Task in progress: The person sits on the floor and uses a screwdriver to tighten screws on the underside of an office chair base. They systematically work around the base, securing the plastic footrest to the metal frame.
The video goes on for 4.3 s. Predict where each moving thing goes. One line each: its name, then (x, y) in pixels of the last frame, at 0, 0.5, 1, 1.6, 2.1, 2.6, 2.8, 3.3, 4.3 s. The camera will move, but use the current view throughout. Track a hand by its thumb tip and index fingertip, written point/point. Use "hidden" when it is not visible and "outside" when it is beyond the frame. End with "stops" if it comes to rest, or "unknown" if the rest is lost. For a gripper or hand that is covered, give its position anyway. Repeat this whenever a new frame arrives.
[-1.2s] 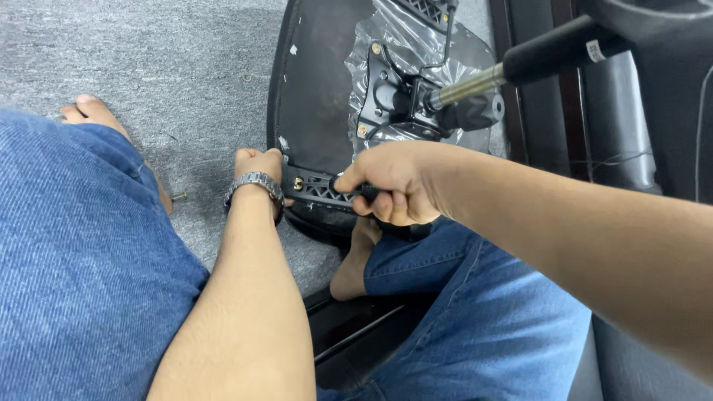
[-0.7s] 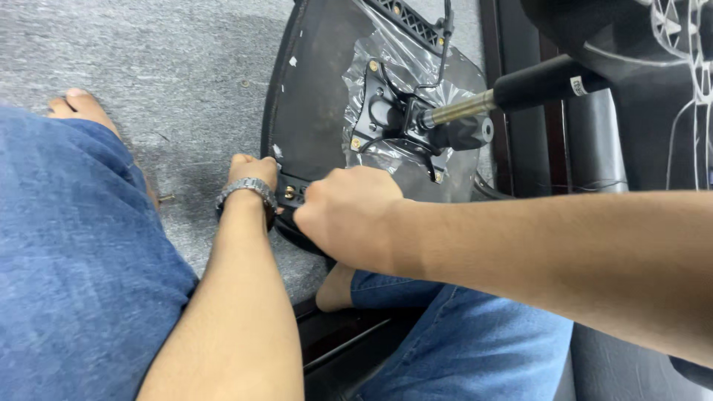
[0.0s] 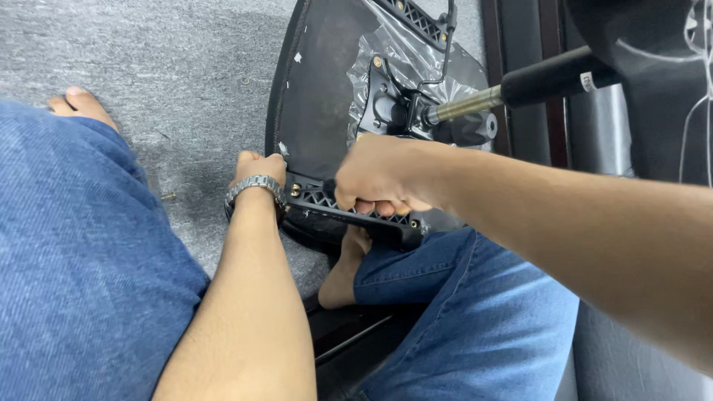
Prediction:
black-handled screwdriver: (332, 187) (344, 212) (357, 237) (329, 213) (333, 223) (334, 219) (317, 190) (312, 177) (431, 272)
left hand: (276, 166)/(267, 164) (278, 167)/(268, 166) (260, 156)/(259, 143) (257, 171)/(262, 174) (256, 170)/(263, 176) (257, 168)/(263, 176) (257, 171)/(259, 177) (254, 168)/(258, 178) (235, 85)/(233, 80)
right hand: (352, 208)/(359, 211) (348, 278)/(354, 230) (364, 261)/(349, 233) (342, 239)/(331, 202) (345, 247)/(329, 206) (341, 238)/(324, 203) (335, 203)/(318, 190) (341, 185)/(327, 173) (432, 308)/(411, 269)

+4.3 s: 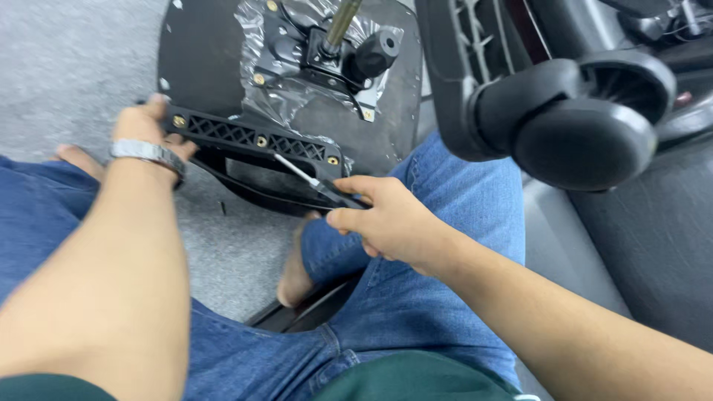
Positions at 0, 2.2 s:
black-handled screwdriver: (332, 193) (459, 128)
left hand: (163, 102)/(169, 102) outside
right hand: (331, 221)/(323, 199) (454, 119)/(452, 125)

